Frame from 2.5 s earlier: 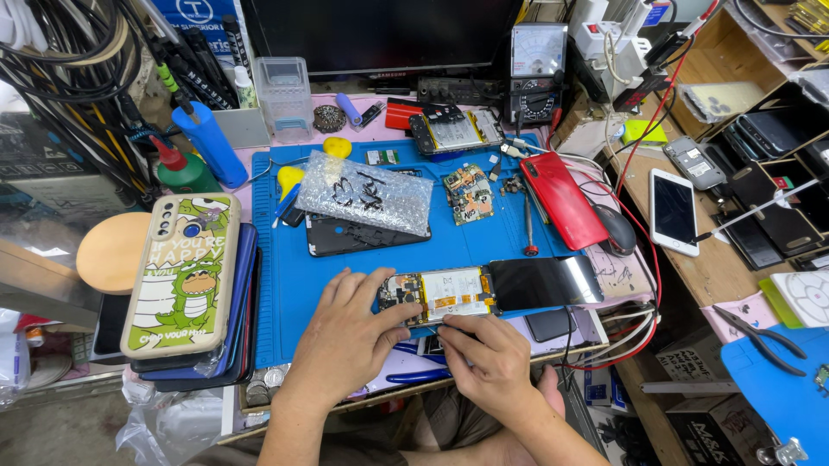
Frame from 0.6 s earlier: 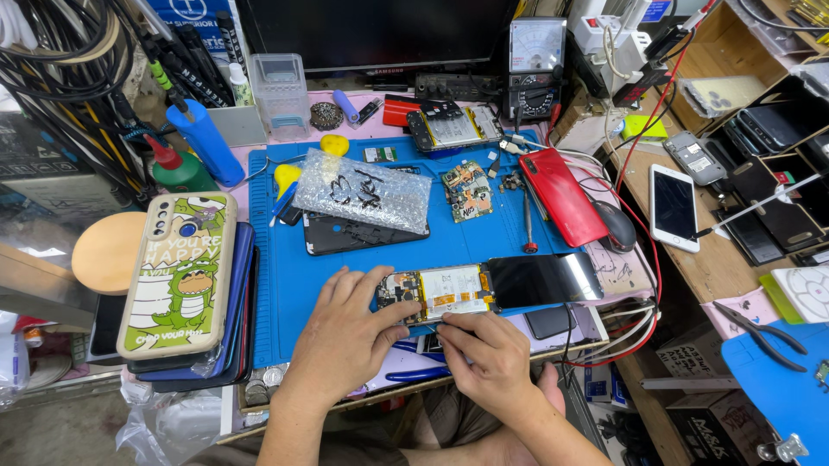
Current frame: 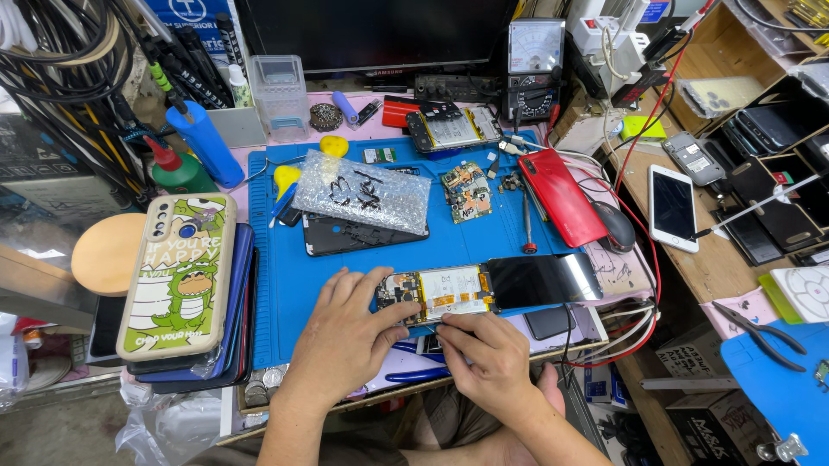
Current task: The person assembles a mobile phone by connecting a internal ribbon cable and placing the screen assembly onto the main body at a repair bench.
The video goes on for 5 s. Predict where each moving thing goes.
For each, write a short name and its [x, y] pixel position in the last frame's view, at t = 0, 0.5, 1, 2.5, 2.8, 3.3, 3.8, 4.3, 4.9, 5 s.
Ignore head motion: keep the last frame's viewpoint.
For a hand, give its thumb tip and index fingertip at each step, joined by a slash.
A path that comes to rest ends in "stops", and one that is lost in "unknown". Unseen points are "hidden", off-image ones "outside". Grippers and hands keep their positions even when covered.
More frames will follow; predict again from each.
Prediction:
black tweezers: [437, 322] [437, 323] hidden [382, 455] [382, 455] [386, 453] [385, 451] [384, 453] [467, 390] [482, 370]
right hand: [444, 340]/[441, 330] [445, 340]/[441, 330] [415, 455]/[409, 442] [393, 459]/[393, 446] [394, 460]/[392, 447] [395, 458]/[393, 442] [395, 456]/[395, 442] [394, 458]/[394, 444] [441, 398]/[444, 371] [467, 373]/[469, 356]

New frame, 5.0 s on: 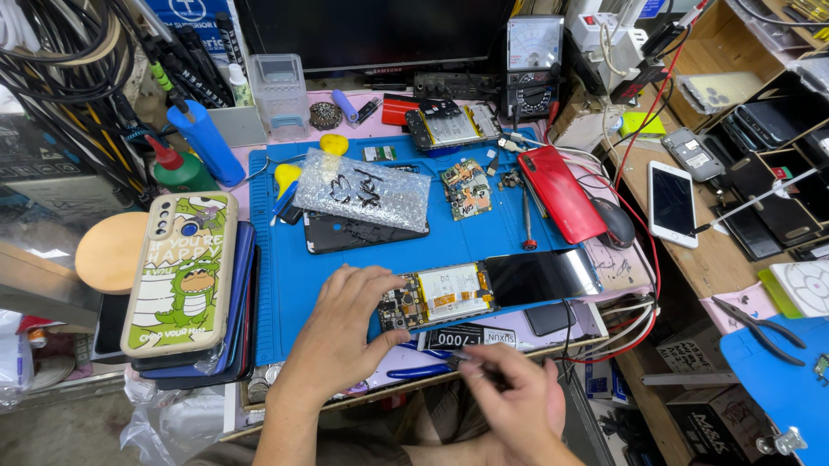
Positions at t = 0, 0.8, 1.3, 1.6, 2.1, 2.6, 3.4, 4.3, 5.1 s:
opened phone body with exposed battery: [435, 294] [439, 298] [437, 300] [436, 299] [441, 297] [442, 304] [454, 313] [462, 308] [465, 314]
black phone screen panel: [543, 277] [553, 298] [552, 288] [550, 284] [555, 293] [570, 310] [573, 322] stops
black tweezers: [482, 366] [510, 332] [523, 319] [524, 316] [535, 343] [549, 335] [500, 346] stops
left hand: [405, 336]/[398, 281] [406, 343]/[412, 272] [407, 342]/[407, 267] [406, 342]/[404, 269] [406, 346]/[409, 269] [409, 345]/[414, 281] [425, 328]/[421, 311] [432, 325]/[433, 309] [428, 331]/[433, 320]
right hand: [468, 370]/[469, 352] [497, 308]/[478, 322] [499, 309]/[485, 329] [499, 309]/[486, 331] [524, 308]/[517, 321] [526, 324]/[522, 321] [523, 337]/[518, 325] [520, 336]/[518, 328] [522, 340]/[521, 333]

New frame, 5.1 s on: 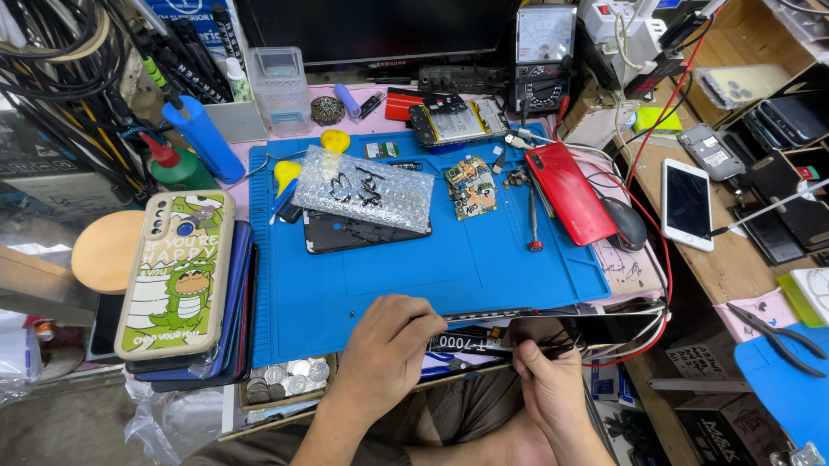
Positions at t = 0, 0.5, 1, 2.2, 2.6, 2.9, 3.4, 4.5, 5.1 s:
left hand: [430, 335]/[436, 325] [429, 335]/[439, 323] [429, 332]/[436, 322] [442, 320]/[435, 315] [444, 320]/[439, 314] [444, 319]/[439, 313] [443, 318]/[440, 310] stops

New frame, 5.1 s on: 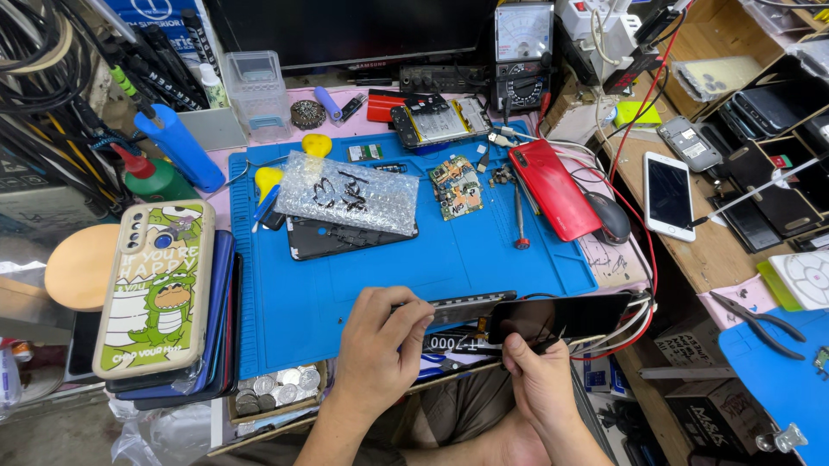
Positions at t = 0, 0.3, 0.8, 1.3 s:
opened phone body with exposed battery: [453, 309] [442, 305] [432, 298] [429, 301]
black phone screen panel: [560, 318] [553, 304] [546, 284] [540, 274]
black tweezers: [497, 347] [546, 338] [555, 321] [552, 309]
left hand: [431, 319]/[427, 307] [425, 346]/[420, 285] [419, 343]/[416, 268] [410, 351]/[402, 268]
right hand: [513, 336]/[513, 331] [515, 324]/[512, 325] [526, 305]/[516, 315] [526, 292]/[518, 315]

